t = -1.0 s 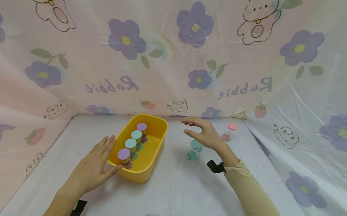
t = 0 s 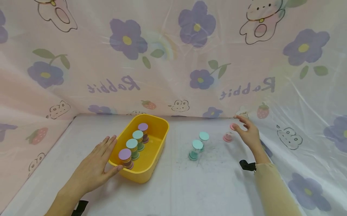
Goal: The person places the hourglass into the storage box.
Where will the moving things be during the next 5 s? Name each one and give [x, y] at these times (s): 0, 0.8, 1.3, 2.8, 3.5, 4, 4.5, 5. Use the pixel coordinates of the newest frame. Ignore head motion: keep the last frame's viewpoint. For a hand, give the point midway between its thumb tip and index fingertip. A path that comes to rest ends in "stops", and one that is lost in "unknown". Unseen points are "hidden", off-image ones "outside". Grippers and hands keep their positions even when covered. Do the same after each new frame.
pink hourglass: [231, 133] [230, 132] [230, 132] [210, 118] [181, 120] [164, 121] [156, 127] [154, 133]
right hand: [237, 120] [235, 126] [235, 126] [214, 111] [184, 113] [165, 116] [155, 122] [154, 129]

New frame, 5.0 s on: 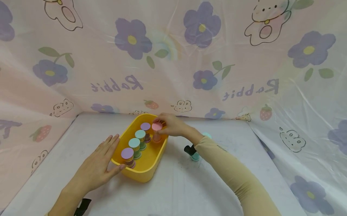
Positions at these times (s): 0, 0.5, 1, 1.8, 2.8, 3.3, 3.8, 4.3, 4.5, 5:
right hand: [156, 129] [154, 132] [154, 132] [156, 132] [197, 125] [208, 133] [208, 138] [208, 139] [208, 139] [212, 132]

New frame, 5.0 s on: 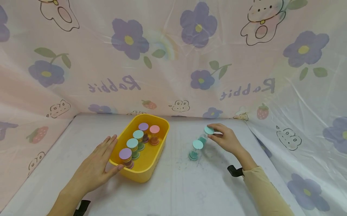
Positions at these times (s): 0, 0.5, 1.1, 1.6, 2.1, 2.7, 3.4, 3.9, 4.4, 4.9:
teal hourglass: [205, 136] [204, 127] [192, 122] [177, 119] [160, 123] [153, 132] [149, 140] [148, 142] stops
right hand: [210, 132] [208, 123] [197, 118] [180, 115] [162, 119] [153, 128] [148, 137] stops

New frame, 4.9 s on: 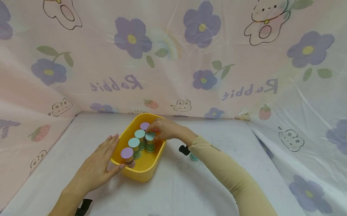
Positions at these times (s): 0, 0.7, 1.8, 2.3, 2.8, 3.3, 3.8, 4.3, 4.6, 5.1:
teal hourglass: [195, 156] [195, 156] [195, 156] [200, 152] [199, 151] [198, 149] [195, 142] [186, 137] [179, 134] [169, 133]
right hand: [150, 138] [163, 128] [198, 136] [197, 147] [197, 147] [197, 145] [193, 138] [184, 132] [176, 130] [164, 128]

